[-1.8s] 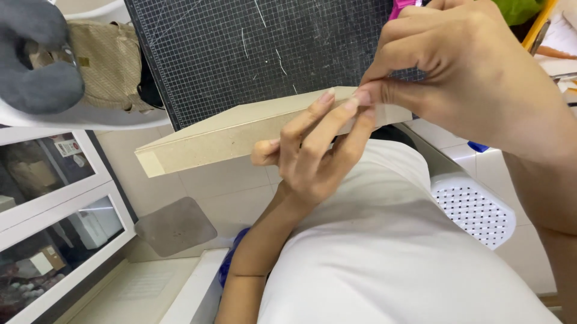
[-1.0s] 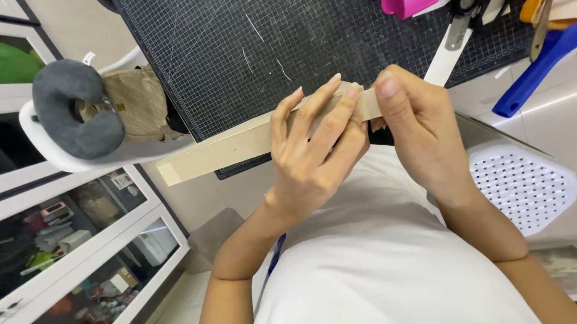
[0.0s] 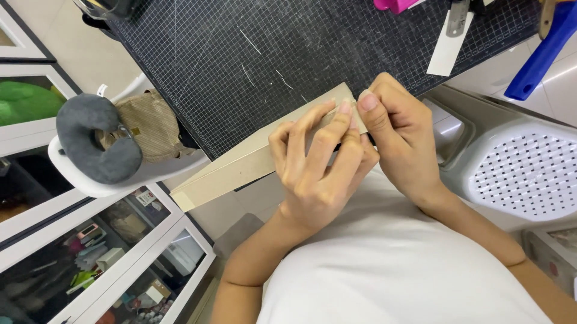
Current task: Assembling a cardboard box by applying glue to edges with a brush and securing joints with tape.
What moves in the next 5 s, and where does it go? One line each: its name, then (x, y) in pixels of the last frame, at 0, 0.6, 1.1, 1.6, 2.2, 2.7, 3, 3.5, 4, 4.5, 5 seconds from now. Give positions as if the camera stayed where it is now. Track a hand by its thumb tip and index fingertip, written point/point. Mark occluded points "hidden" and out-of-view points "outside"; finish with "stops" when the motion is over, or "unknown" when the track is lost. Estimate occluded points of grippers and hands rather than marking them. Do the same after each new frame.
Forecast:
shallow cardboard box: (270, 151) (280, 155) (286, 156) (274, 159) (255, 62) (271, 61) (242, 89) (252, 135) (283, 111) (298, 94) (293, 92)
wooden glue brush: (547, 16) (547, 16) (547, 16) (547, 16) (547, 16) (547, 16) (547, 16) (547, 16) outside outside outside
left hand: (346, 126)/(356, 129) (354, 127)/(358, 140) (357, 131)/(362, 141) (359, 125)/(357, 131) (306, 132)/(291, 134) (298, 135)/(300, 143) (269, 156)/(272, 170) (271, 147)/(279, 175) (360, 147)/(372, 162) (359, 105)/(378, 124) (359, 114)/(380, 126)
right hand: (365, 95)/(376, 129) (364, 103)/(349, 103) (362, 100)/(349, 113) (352, 89)/(344, 102) (304, 14)/(324, 28) (307, 13)/(307, 23) (334, 26)/(325, 29) (518, 41)/outside outside outside outside

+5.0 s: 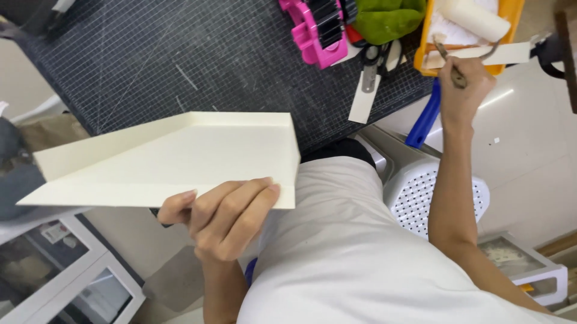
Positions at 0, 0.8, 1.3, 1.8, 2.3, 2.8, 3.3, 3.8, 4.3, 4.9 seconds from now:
shallow cardboard box: (185, 160) (155, 191) (154, 190) (155, 188) (167, 175) (192, 173) (201, 172) stops
wooden glue brush: (449, 63) (383, 197) (391, 191) (386, 171) (276, 152) (293, 151) (293, 151) (293, 154) stops
left hand: (251, 183)/(275, 192) (226, 208)/(263, 212) (223, 206)/(261, 209) (224, 203)/(262, 209) (272, 206)/(264, 196) (285, 180)/(287, 171) (281, 178)/(289, 172) (285, 179)/(290, 172) (284, 179)/(292, 172) (286, 178)/(295, 176)
right hand: (449, 58)/(442, 66) (400, 200)/(399, 190) (411, 192)/(411, 186) (410, 164)/(407, 166) (304, 160)/(279, 156) (299, 167)/(285, 163) (302, 192)/(287, 165) (300, 194)/(285, 170) stops

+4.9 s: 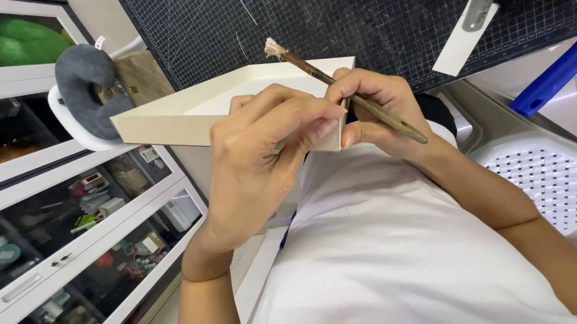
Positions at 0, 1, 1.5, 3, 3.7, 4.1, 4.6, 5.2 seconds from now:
shallow cardboard box: (236, 103) (233, 106) (233, 110) (244, 127) (213, 122) (211, 134) (211, 142) (223, 145)
wooden glue brush: (345, 90) (459, 146) (461, 146) hidden outside stops
left hand: (328, 118)/(339, 117) (323, 119)/(323, 126) (324, 118)/(322, 129) (323, 134)/(335, 135) (298, 135)/(316, 133) (299, 147)/(315, 142) (299, 157)/(308, 145) (285, 198)/(318, 171)
right hand: (344, 141)/(331, 112) (495, 136)/(451, 142) (491, 136)/(447, 143) outside outside outside outside (367, 199)/(392, 139)

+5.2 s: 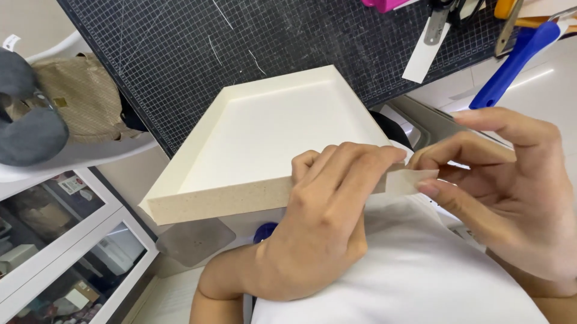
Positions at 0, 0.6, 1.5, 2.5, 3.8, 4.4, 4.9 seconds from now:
shallow cardboard box: (270, 142) (266, 149) (268, 147) (275, 146) (295, 154) (300, 142) (297, 141)
strip of masking tape: (411, 181) (407, 180) (407, 177) (406, 179) (405, 170) (403, 169) (396, 169)
left hand: (350, 197)/(401, 159) (343, 201)/(397, 165) (343, 195)/(394, 165) (381, 171)/(385, 163) (396, 172)/(404, 163) (402, 165)/(409, 139) (371, 171)/(413, 136)
right hand: (431, 189)/(466, 122) (421, 192)/(443, 120) (415, 183)/(447, 114) (406, 178)/(451, 132) (426, 147)/(456, 122) (419, 158)/(395, 174) (414, 150)/(398, 175)

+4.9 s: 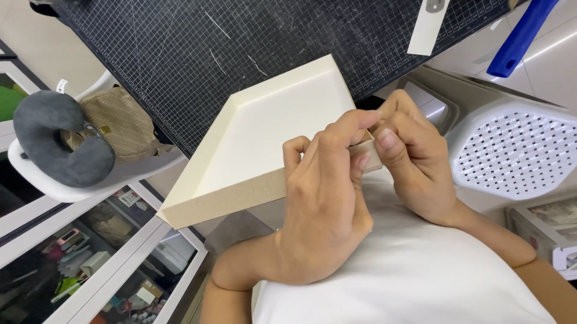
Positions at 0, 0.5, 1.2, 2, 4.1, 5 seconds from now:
shallow cardboard box: (269, 140) (277, 139) (284, 140) (286, 153) (175, 92) (174, 37)
strip of masking tape: (370, 155) (370, 156) (371, 159) (370, 158) hidden (29, 17)
left hand: (345, 160)/(372, 121) (349, 152)/(357, 124) (350, 155)/(355, 126) (360, 159)/(328, 128) (124, 162)/(100, 146) (295, 69)/(249, 20)
right hand: (384, 133)/(379, 160) (382, 135)/(350, 136) (375, 126)/(357, 142) (390, 116)/(358, 133) unknown

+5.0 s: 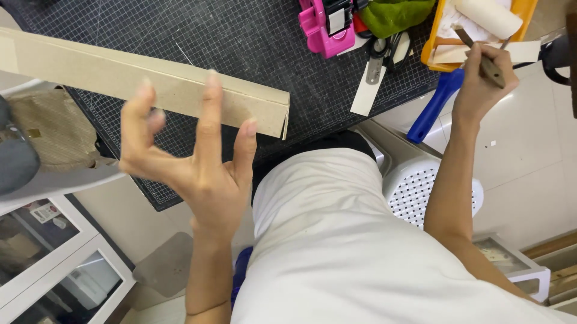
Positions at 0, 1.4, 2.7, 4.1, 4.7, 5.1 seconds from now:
shallow cardboard box: (144, 81) (163, 96) (159, 97) (155, 108) (190, 136) (193, 141)
wooden glue brush: (478, 56) (286, 172) (255, 191) (289, 124) (323, 92) (318, 92)
strip of masking tape: (9, 50) hidden hidden (2, 107) (62, 177) (71, 178)
left hand: (246, 121)/(214, 76) (249, 84)/(257, 91) (249, 90)/(256, 92) (265, 95)/(268, 87) (290, 116)/(281, 100) (290, 121)/(283, 107)
right hand: (474, 44)/(471, 47) (392, 132)/(384, 122) (397, 120)/(388, 117) (389, 95)/(362, 84) (300, 119)/(296, 92) (302, 123)/(295, 102)

